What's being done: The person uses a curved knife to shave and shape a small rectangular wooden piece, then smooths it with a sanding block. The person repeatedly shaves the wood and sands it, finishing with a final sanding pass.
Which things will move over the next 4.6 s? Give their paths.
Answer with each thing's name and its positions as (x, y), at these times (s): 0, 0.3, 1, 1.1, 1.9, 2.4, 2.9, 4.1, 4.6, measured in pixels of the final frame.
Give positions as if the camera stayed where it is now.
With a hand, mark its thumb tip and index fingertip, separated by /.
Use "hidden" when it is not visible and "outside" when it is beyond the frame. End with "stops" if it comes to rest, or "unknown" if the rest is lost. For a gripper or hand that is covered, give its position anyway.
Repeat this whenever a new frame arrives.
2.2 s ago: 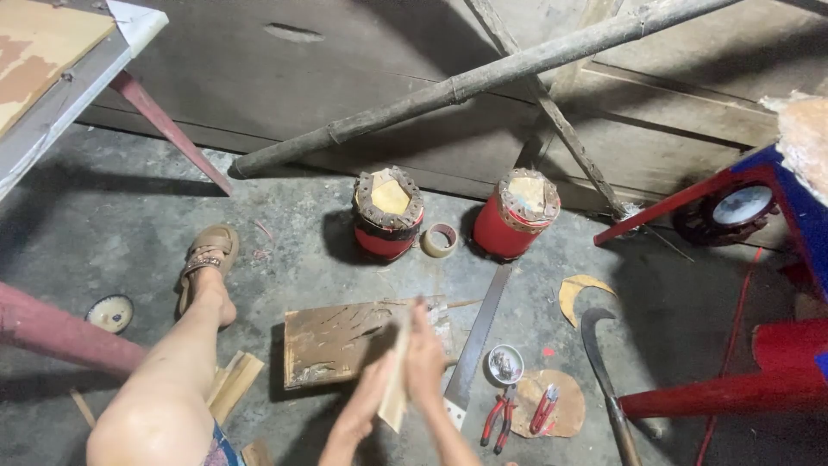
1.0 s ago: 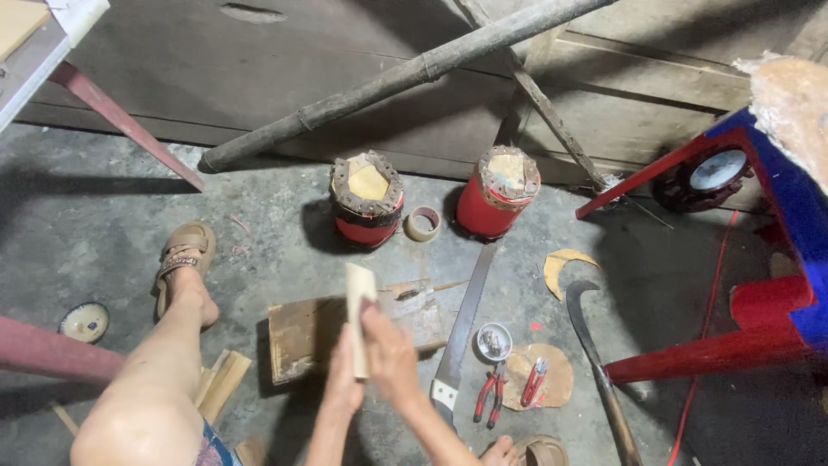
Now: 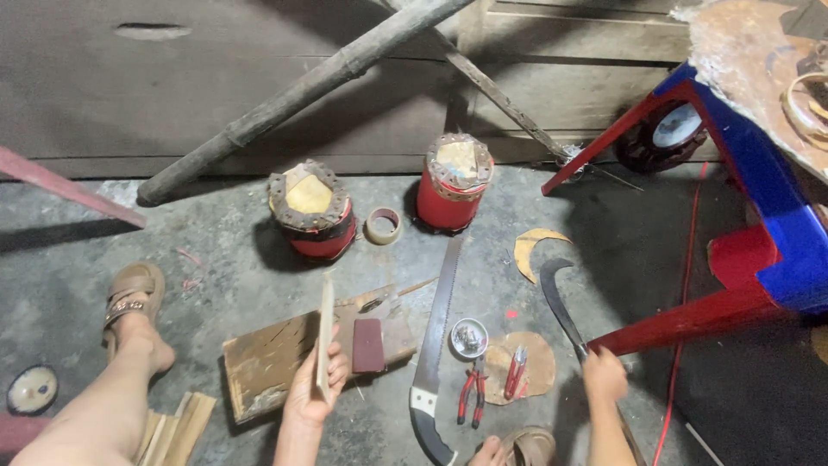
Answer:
flat rectangular wooden piece: (325, 337) (320, 329) (327, 323) (327, 322) (330, 325) (342, 350) (342, 350) (309, 348) (303, 329)
curved knife with long handle: (577, 340) (581, 338) (573, 323) (555, 316) (325, 376) (330, 372) (337, 360) (337, 352) (317, 358)
left hand: (324, 339)/(340, 330) (317, 340)/(328, 324) (320, 336)/(327, 314) (319, 335)/(326, 312) (313, 335)/(317, 322) (332, 358)/(335, 354) (333, 357)/(341, 351) (331, 342)/(302, 317) (306, 346)/(315, 341)
right hand: (590, 350)/(600, 345) (587, 381)/(604, 366) (579, 352)/(601, 350) (563, 341)/(578, 338) (431, 350)/(427, 358) (408, 373)/(401, 378) (408, 358)/(407, 361) (394, 365)/(399, 370) (403, 372)/(375, 354)

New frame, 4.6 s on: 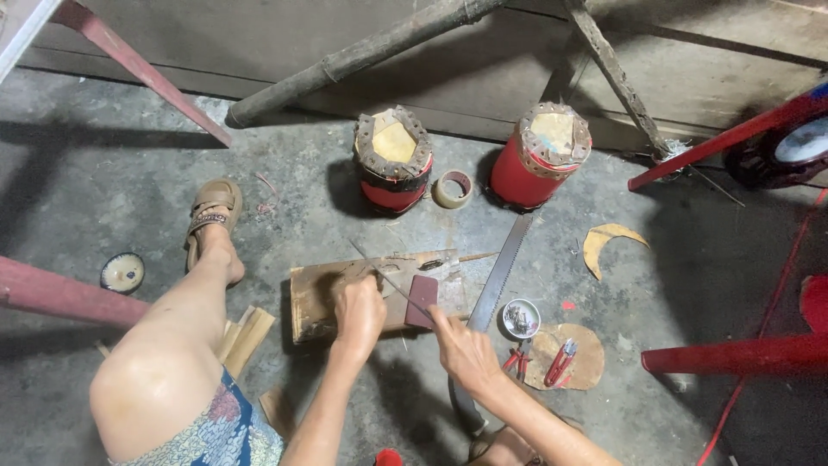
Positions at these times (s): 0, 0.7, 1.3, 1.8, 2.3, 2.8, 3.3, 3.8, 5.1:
curved knife with long handle: (410, 300) (396, 304) (395, 304) (398, 302) (398, 296) (413, 289) (410, 287) (411, 280) (405, 286)
left hand: (367, 289)/(375, 287) (363, 298)/(368, 298) (366, 294)/(369, 299) (356, 299)/(365, 300) (350, 292)/(362, 293) (366, 288)/(379, 285) (373, 273)/(380, 279) (374, 277)/(379, 275) (365, 279)/(374, 281)
right hand: (458, 334)/(434, 311) (447, 334)/(425, 312) (452, 336)/(427, 313) (451, 337)/(429, 317) (440, 335)/(421, 317) (438, 325)/(431, 313) (436, 325)/(429, 314) (430, 318)/(429, 311) (424, 320)/(426, 315)

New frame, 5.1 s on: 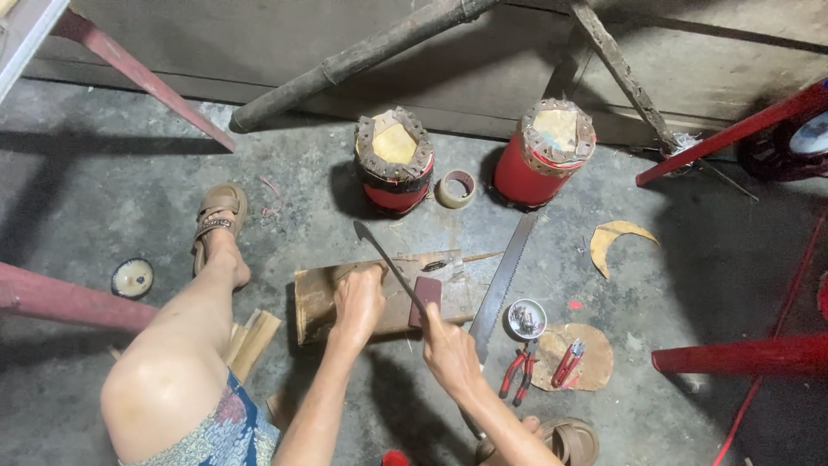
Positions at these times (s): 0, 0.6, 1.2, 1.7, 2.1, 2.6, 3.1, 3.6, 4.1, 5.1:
left hand: (367, 282)/(377, 283) (371, 280)/(383, 281) (364, 289)/(377, 288) (368, 280)/(379, 276) (373, 281)/(379, 265) (370, 279)/(374, 293) (375, 287)/(382, 283) (375, 287)/(382, 281) (374, 279)/(379, 275) (372, 279)/(375, 275)
right hand: (427, 323)/(429, 318) (439, 329)/(432, 313) (430, 324)/(430, 314) (449, 333)/(440, 313) (444, 332)/(434, 317) (434, 332)/(427, 323) (435, 332)/(431, 315) (427, 339)/(425, 316) (439, 329)/(429, 313) (432, 331)/(424, 318)

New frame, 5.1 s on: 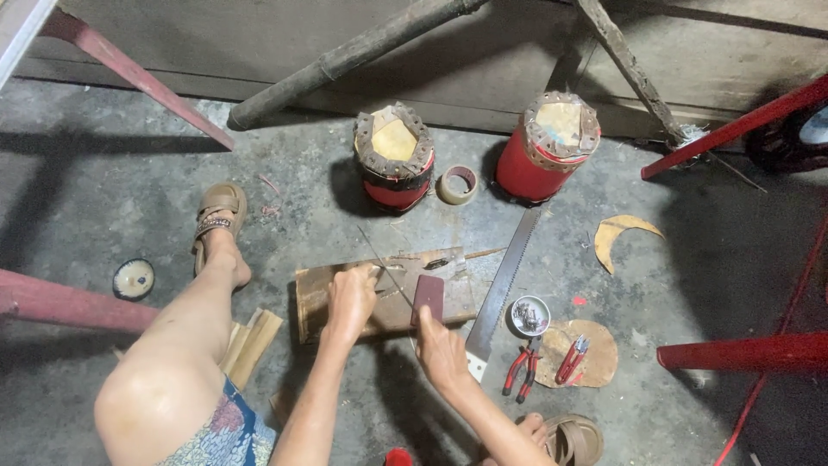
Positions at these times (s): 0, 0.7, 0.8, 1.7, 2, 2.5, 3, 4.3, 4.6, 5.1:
curved knife with long handle: (402, 293) (402, 291) (409, 286) (409, 289) (420, 286) (411, 294) (421, 289) (406, 292) (411, 288) (414, 290)
right hand: (434, 331)/(426, 318) (432, 331)/(424, 319) (431, 330)/(427, 306) (438, 327)/(430, 315) (453, 330)/(440, 315) (448, 334)/(435, 324) (454, 328)/(444, 317) (434, 336)/(428, 312) stops

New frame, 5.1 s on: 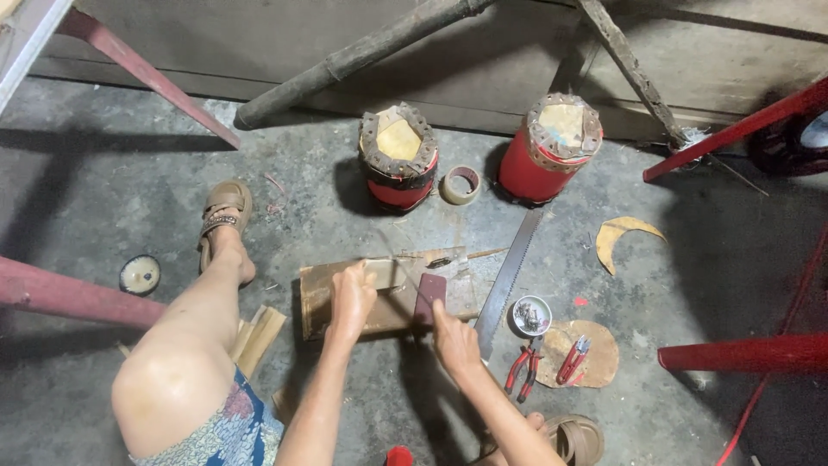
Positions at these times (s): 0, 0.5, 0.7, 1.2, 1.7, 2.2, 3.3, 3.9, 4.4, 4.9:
left hand: (371, 275)/(371, 270) (372, 275)/(373, 271) (372, 272)/(374, 271) (367, 272)/(370, 273) (371, 271)/(372, 271) (371, 273)/(372, 272) (379, 284)/(391, 277) (375, 292)/(388, 284) (372, 288)/(386, 279) (374, 278)/(387, 270)

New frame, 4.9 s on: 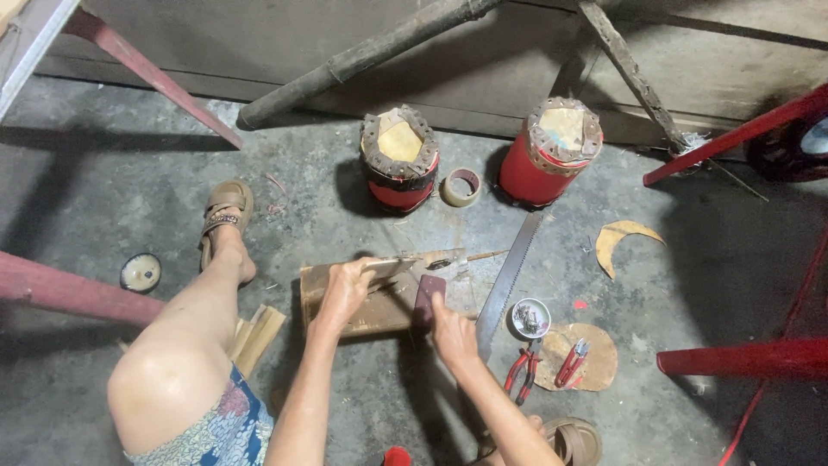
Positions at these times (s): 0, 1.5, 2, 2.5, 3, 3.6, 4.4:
left hand: (373, 277)/(386, 269) (365, 267)/(373, 263) (364, 266)/(367, 258) (363, 265)/(367, 267) stops

